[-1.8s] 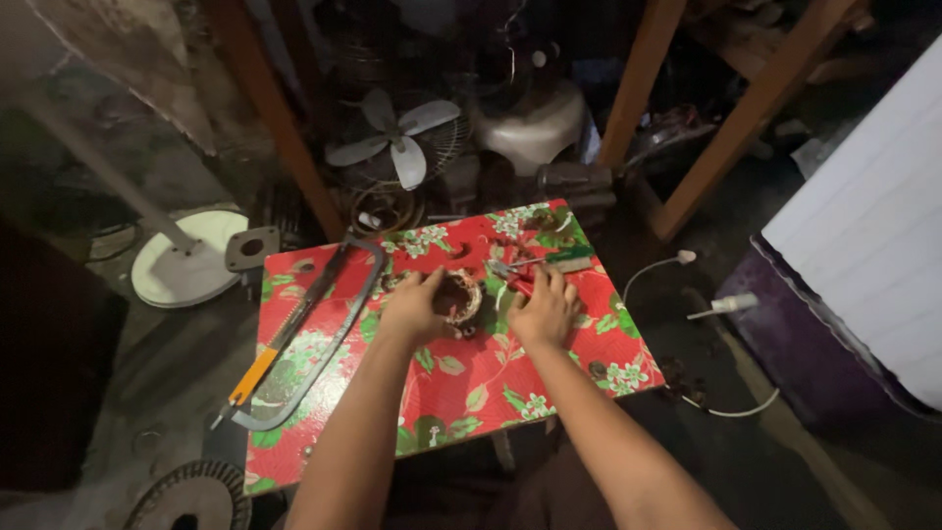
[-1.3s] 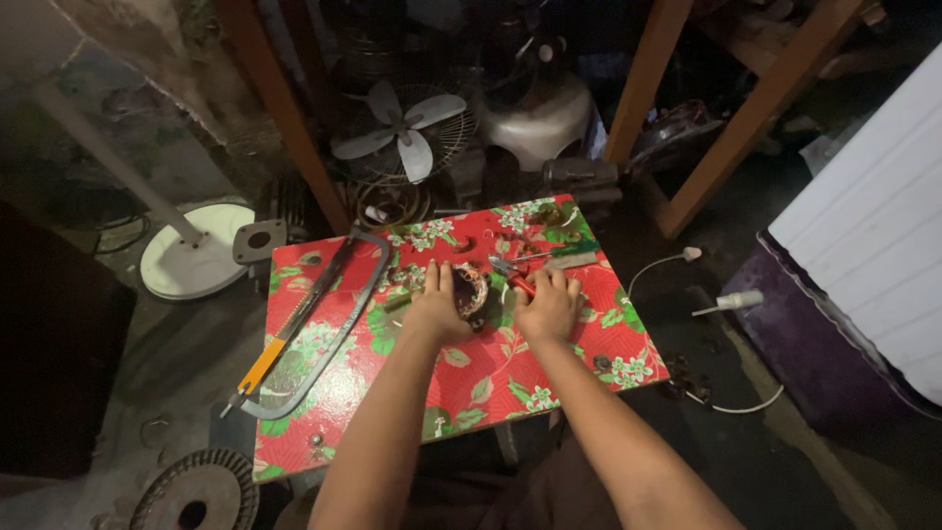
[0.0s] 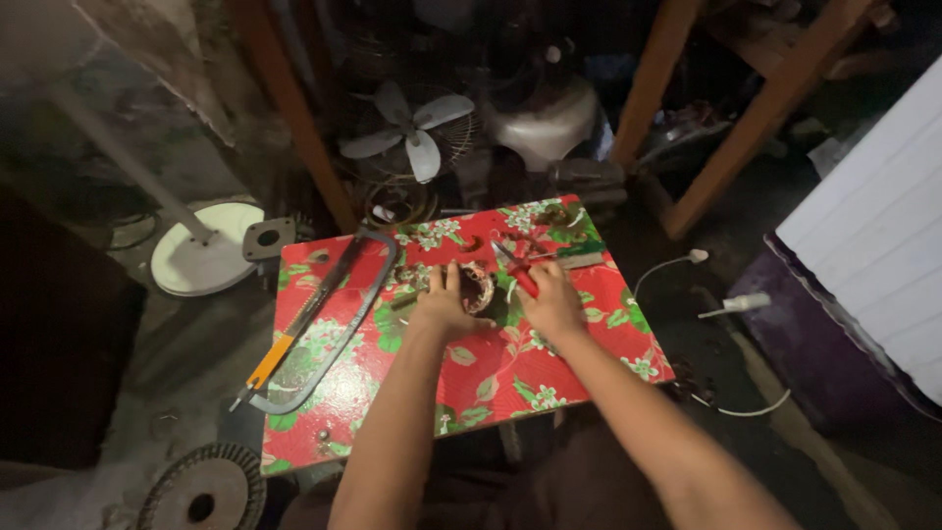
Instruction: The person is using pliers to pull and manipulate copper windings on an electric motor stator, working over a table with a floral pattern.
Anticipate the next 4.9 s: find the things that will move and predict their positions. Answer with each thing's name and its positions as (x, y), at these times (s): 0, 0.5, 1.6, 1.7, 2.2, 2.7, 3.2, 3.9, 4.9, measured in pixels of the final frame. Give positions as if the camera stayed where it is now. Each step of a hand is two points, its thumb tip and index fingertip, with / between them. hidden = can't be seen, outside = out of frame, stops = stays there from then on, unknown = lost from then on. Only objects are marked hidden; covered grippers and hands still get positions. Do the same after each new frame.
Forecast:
red-handled pliers: (520, 274) (526, 269) (524, 284) (526, 285) (524, 294) (529, 296) (528, 290) (534, 282) (520, 300)
right hand: (518, 290)/(529, 283) (565, 286)/(544, 271) (555, 297)/(551, 287) (560, 297)/(557, 291) (565, 308)/(557, 300) (543, 314)/(555, 282) (547, 306)/(555, 280) (567, 299)/(554, 278) (559, 322)/(564, 310)

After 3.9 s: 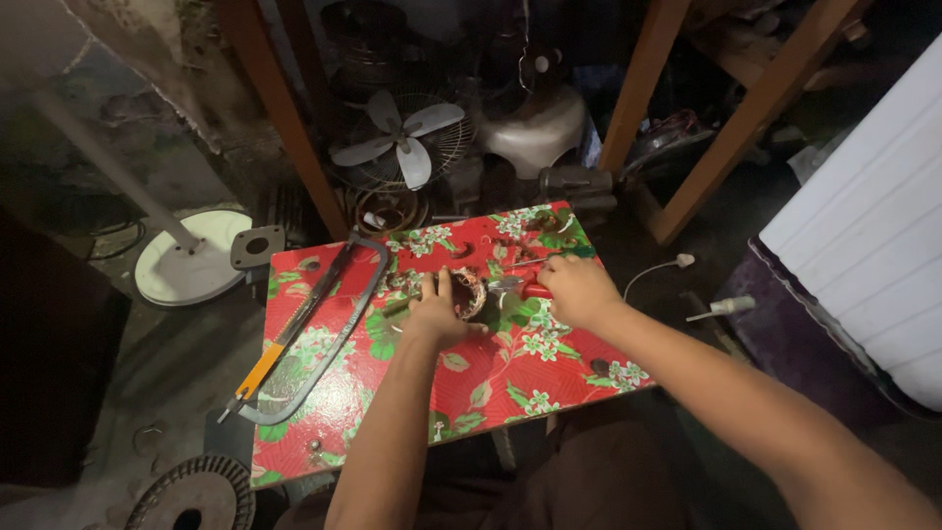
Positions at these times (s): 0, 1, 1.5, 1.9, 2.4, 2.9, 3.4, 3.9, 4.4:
red-handled pliers: (525, 287) (512, 305) stops
right hand: (558, 304)/(545, 284) (550, 327)/(555, 315) (532, 325)/(551, 305) (536, 329)/(546, 298) (546, 322)/(535, 294) (556, 316)/(548, 306) (554, 338)/(541, 316) (551, 321)/(539, 297) (531, 330)/(548, 298)

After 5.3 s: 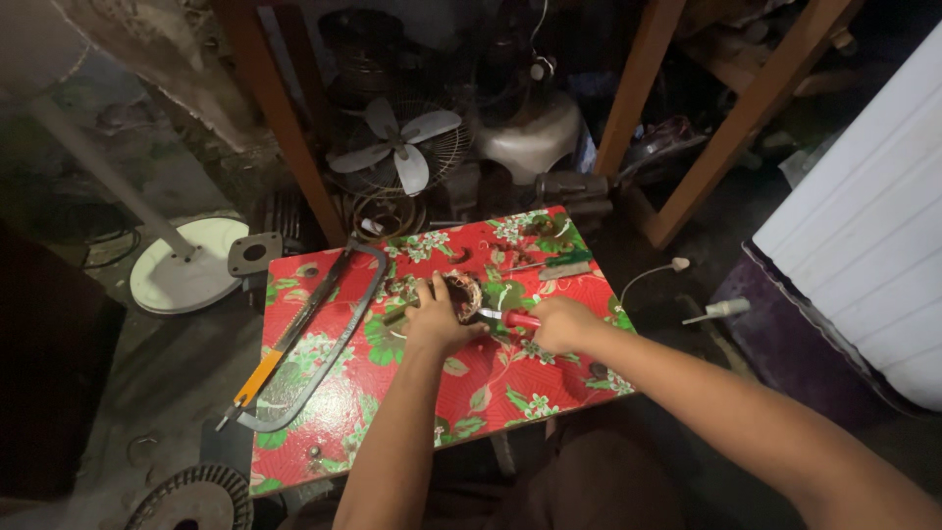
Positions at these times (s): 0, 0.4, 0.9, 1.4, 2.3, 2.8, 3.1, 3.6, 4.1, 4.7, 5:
right hand: (541, 336)/(540, 332) (542, 339)/(525, 344) (526, 325)/(529, 318) (514, 343)/(551, 329) (553, 334)/(538, 340) (551, 349)/(522, 348) (544, 337)/(526, 342) (506, 346)/(539, 340) (517, 353)/(513, 326) (545, 333)/(541, 325) (543, 333)/(539, 324)

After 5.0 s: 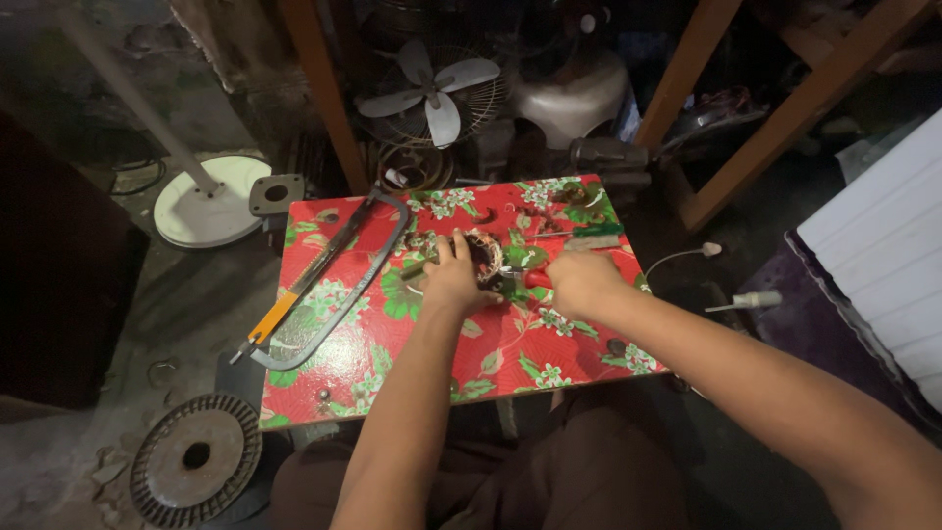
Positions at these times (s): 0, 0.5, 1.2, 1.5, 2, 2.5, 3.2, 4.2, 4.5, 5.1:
red-handled pliers: (533, 277) (528, 264) (526, 261) (526, 261) (523, 261) (520, 264) (521, 264) (518, 276) (513, 276) (508, 275)
right hand: (568, 299)/(564, 289) (557, 285)/(561, 277) (556, 280)/(558, 262) (557, 273)/(558, 253) (552, 278)/(551, 257) (542, 280)/(545, 259) (554, 276)/(553, 265) (549, 297)/(546, 279) (552, 309)/(546, 284) (539, 292)/(544, 274)

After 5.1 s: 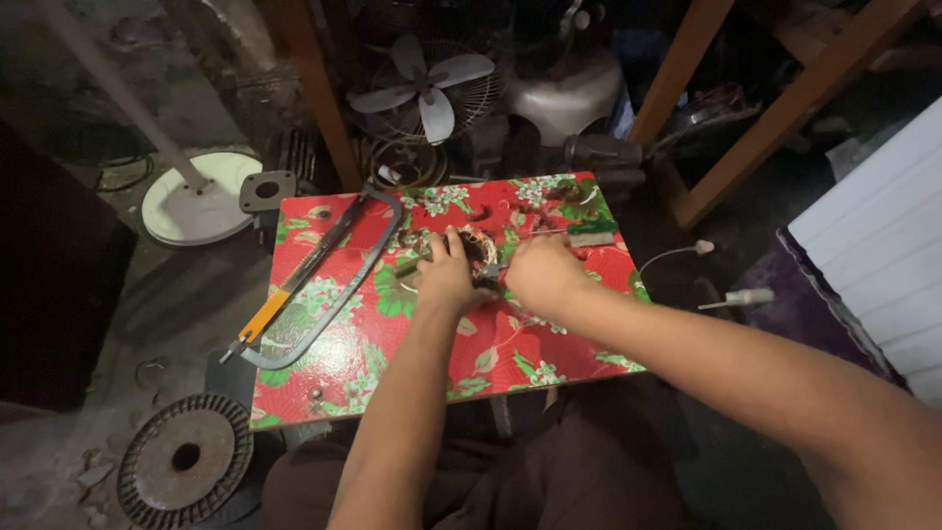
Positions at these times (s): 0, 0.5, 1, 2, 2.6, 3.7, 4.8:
red-handled pliers: (503, 272) (517, 268) (522, 264) (524, 256) (515, 267) (531, 259) (523, 265)
right hand: (534, 290)/(539, 272) (547, 276)/(547, 253) (556, 261)/(554, 251) (569, 280)/(560, 268) (552, 271)/(556, 256) (565, 268)/(551, 232) (548, 274)/(546, 264)

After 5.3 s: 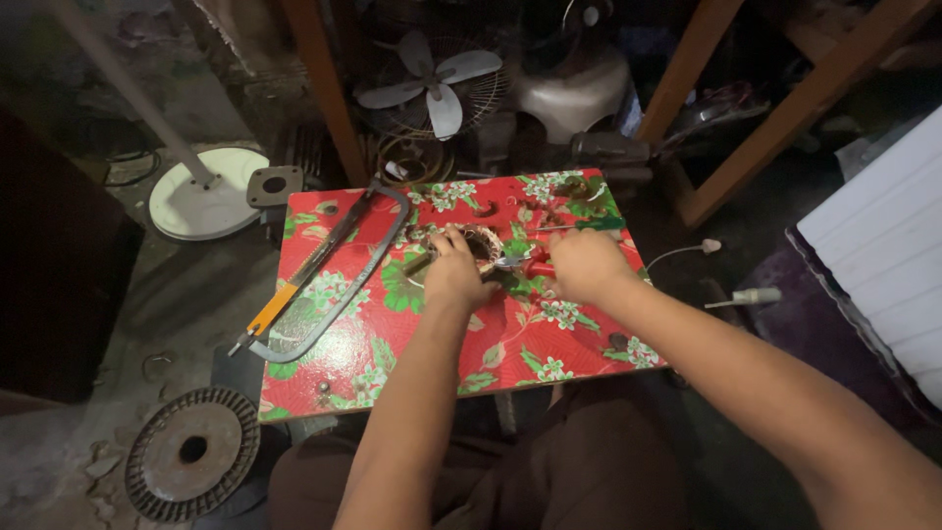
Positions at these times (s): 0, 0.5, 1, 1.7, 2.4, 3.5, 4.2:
right hand: (553, 290)/(567, 250) (572, 280)/(558, 249) (569, 294)/(568, 285) (567, 291)/(569, 281) (566, 274)/(549, 238) (578, 269)/(565, 250) (548, 277)/(553, 271)

